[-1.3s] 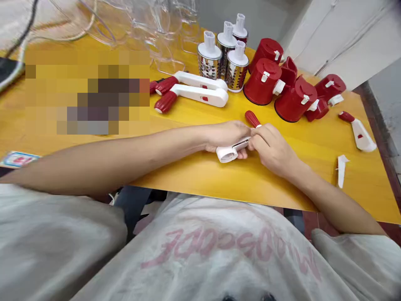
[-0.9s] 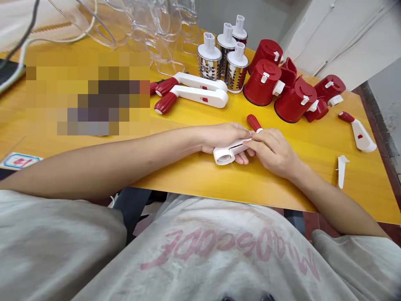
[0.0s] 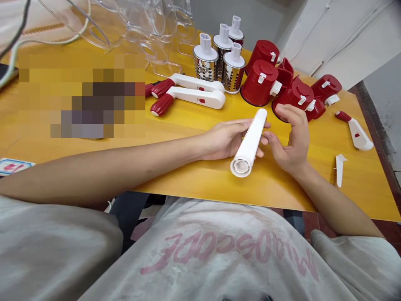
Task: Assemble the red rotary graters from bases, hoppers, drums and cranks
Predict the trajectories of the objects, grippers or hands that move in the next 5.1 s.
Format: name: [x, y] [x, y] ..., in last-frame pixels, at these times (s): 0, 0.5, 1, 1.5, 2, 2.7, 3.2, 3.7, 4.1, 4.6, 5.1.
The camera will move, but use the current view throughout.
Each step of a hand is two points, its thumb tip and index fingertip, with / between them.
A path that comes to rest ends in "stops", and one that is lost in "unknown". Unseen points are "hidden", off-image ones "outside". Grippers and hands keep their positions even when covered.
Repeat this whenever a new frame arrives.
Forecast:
white crank with red grip: [250, 142] [249, 113] [252, 126] [250, 118] [252, 122] [252, 114] [257, 134] [257, 138] stops
white tapered crank cover: [252, 140] [260, 124] [264, 135] [291, 108] [269, 115] [263, 123] [267, 118] [260, 128] [258, 129] [256, 130] [255, 130]
left hand: [258, 122]/[270, 129] [267, 137]/[253, 114] [273, 146]/[257, 123] [266, 133]/[257, 114] [264, 123]/[258, 113] [260, 122]/[247, 107] [264, 139]/[246, 133] [260, 138]/[239, 132] [258, 139]/[241, 132] [259, 139]/[245, 132] [262, 141]/[246, 132]
right hand: [265, 134]/[272, 110] [251, 145]/[265, 127] [251, 146]/[264, 134] [281, 126]/[278, 108] [274, 133]/[264, 113] [259, 137]/[255, 113] [277, 129]/[263, 120] [267, 139]/[258, 126] [266, 139]/[257, 128] stops

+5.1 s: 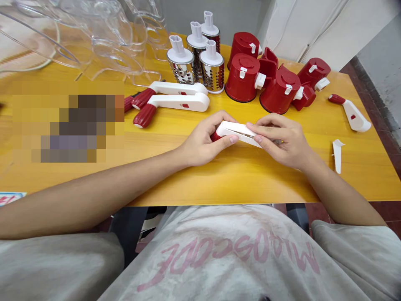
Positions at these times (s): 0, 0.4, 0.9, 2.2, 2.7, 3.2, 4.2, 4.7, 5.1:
white crank with red grip: [244, 138] [243, 139] [240, 143] [258, 127] [265, 135] [251, 122] [254, 121] [247, 139] [246, 140]
white tapered crank cover: [242, 128] [241, 131] [241, 136] [260, 137] [262, 145] [245, 134] [244, 121] [247, 129] [249, 130]
left hand: [248, 139]/[234, 132] [245, 140]/[236, 133] [240, 126]/[222, 147] [245, 148]/[236, 150] [245, 151]/[243, 149] [245, 145]/[238, 147] [252, 135]/[241, 150] [248, 131]/[230, 157] [246, 132]/[241, 139]
right hand: [255, 137]/[242, 127] [253, 142]/[241, 132] [246, 149]/[234, 138] [239, 156]/[246, 139] [239, 160]/[246, 139] [242, 159]/[243, 137] [245, 146]/[247, 138] [245, 148]/[247, 120] [244, 155]/[251, 127]

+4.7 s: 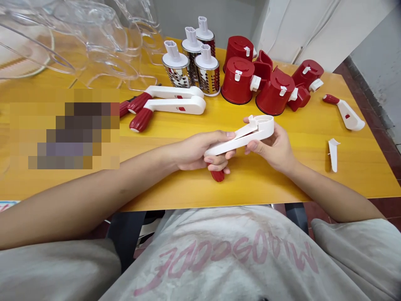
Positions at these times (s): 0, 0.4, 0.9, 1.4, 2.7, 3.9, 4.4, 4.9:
white crank with red grip: [243, 140] [242, 141] [251, 141] [247, 135] [244, 139] [244, 143] [244, 141] [243, 140]
white tapered crank cover: [244, 130] [246, 131] [249, 133] [245, 143] [242, 147] [242, 151] [242, 147] [241, 145]
left hand: [244, 133]/[227, 159] [242, 134]/[238, 140] [244, 158]/[244, 137] [251, 159]/[234, 127] [252, 153]/[242, 135] [250, 164]/[231, 170] [242, 158]/[225, 162] [236, 151]/[224, 156]
right hand: [242, 150]/[244, 122] [241, 156]/[248, 129] [244, 156]/[252, 121] [250, 154]/[245, 113] [245, 144]/[243, 112] [240, 160]/[245, 124] [235, 159]/[243, 136] [230, 150]/[246, 134]

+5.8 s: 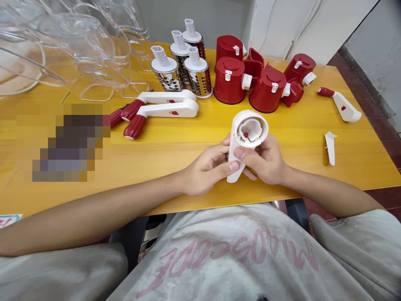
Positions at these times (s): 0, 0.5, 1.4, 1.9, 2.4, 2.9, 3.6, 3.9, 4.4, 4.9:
white crank with red grip: [242, 145] [241, 142] [249, 131] [246, 129] [243, 132] [241, 134] [244, 130] [246, 124] [235, 123] [234, 114]
white tapered crank cover: [238, 158] [237, 155] [243, 139] [242, 136] [241, 139] [238, 140] [242, 136] [244, 131] [239, 125] [236, 112]
left hand: [247, 168]/[245, 172] [242, 157]/[254, 159] [247, 152]/[237, 163] [239, 147]/[239, 140] [244, 148]/[235, 148] [237, 147]/[238, 139] [237, 147]/[237, 151] [246, 153]/[244, 143] [233, 153]/[232, 155] [211, 125]/[218, 104]
right hand: [226, 155]/[231, 152] [227, 154]/[230, 148] [229, 151]/[225, 144] [233, 138]/[235, 128] [233, 142]/[229, 120] [228, 150]/[231, 135] [225, 148]/[230, 130] [226, 141]/[231, 127] [241, 136]/[228, 113] [241, 121]/[232, 108]

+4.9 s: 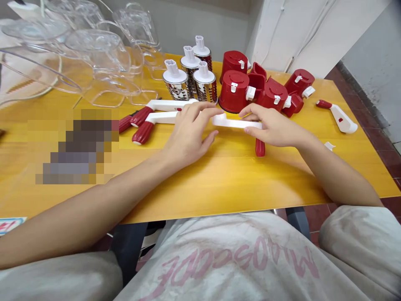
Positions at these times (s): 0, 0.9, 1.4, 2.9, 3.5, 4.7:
white crank with red grip: [239, 124] [232, 112] stops
white crank with red grip: [340, 117] [340, 117] [382, 68] [219, 112] [208, 105] [216, 116]
white tapered crank cover: [330, 147] [330, 147] [330, 147] [275, 138] [252, 89] [239, 107]
left hand: [216, 133]/[224, 113] [229, 154]/[233, 154] [231, 154]/[232, 155] [237, 160]/[228, 118] [225, 140]/[221, 100] [240, 160]/[222, 118]
right hand: [246, 130]/[237, 118] [332, 80]/[346, 84] [361, 90]/[371, 92] [282, 140]/[273, 134] [259, 100]/[262, 103] [246, 102]/[253, 121]

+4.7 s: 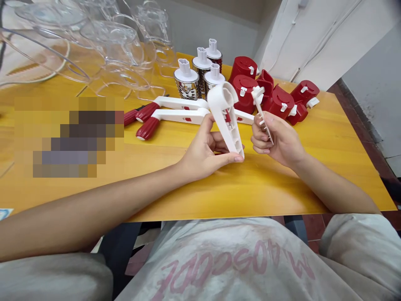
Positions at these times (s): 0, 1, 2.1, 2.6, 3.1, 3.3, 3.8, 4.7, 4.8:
white crank with red grip: [227, 119] [213, 129] [212, 129] [213, 128] [212, 128] [211, 128] [213, 134] stops
white tapered crank cover: [262, 113] [225, 129] [226, 130] [226, 130] [225, 127] [225, 128] [237, 128] [241, 131] [240, 130]
left hand: [246, 164]/[230, 121] [252, 157]/[237, 142] [252, 162]/[238, 129] [252, 162]/[240, 133] [252, 162]/[238, 147] [254, 162]/[239, 147] [251, 162]/[234, 143] [254, 170]/[242, 150] [254, 170]/[241, 151]
right hand: [261, 108]/[261, 127] [239, 144]/[220, 120] [238, 149]/[225, 139] [241, 148]/[227, 139] [240, 147]/[224, 136] [239, 148]/[223, 137] [247, 144]/[229, 132] [248, 146]/[231, 139] [248, 145]/[231, 139]

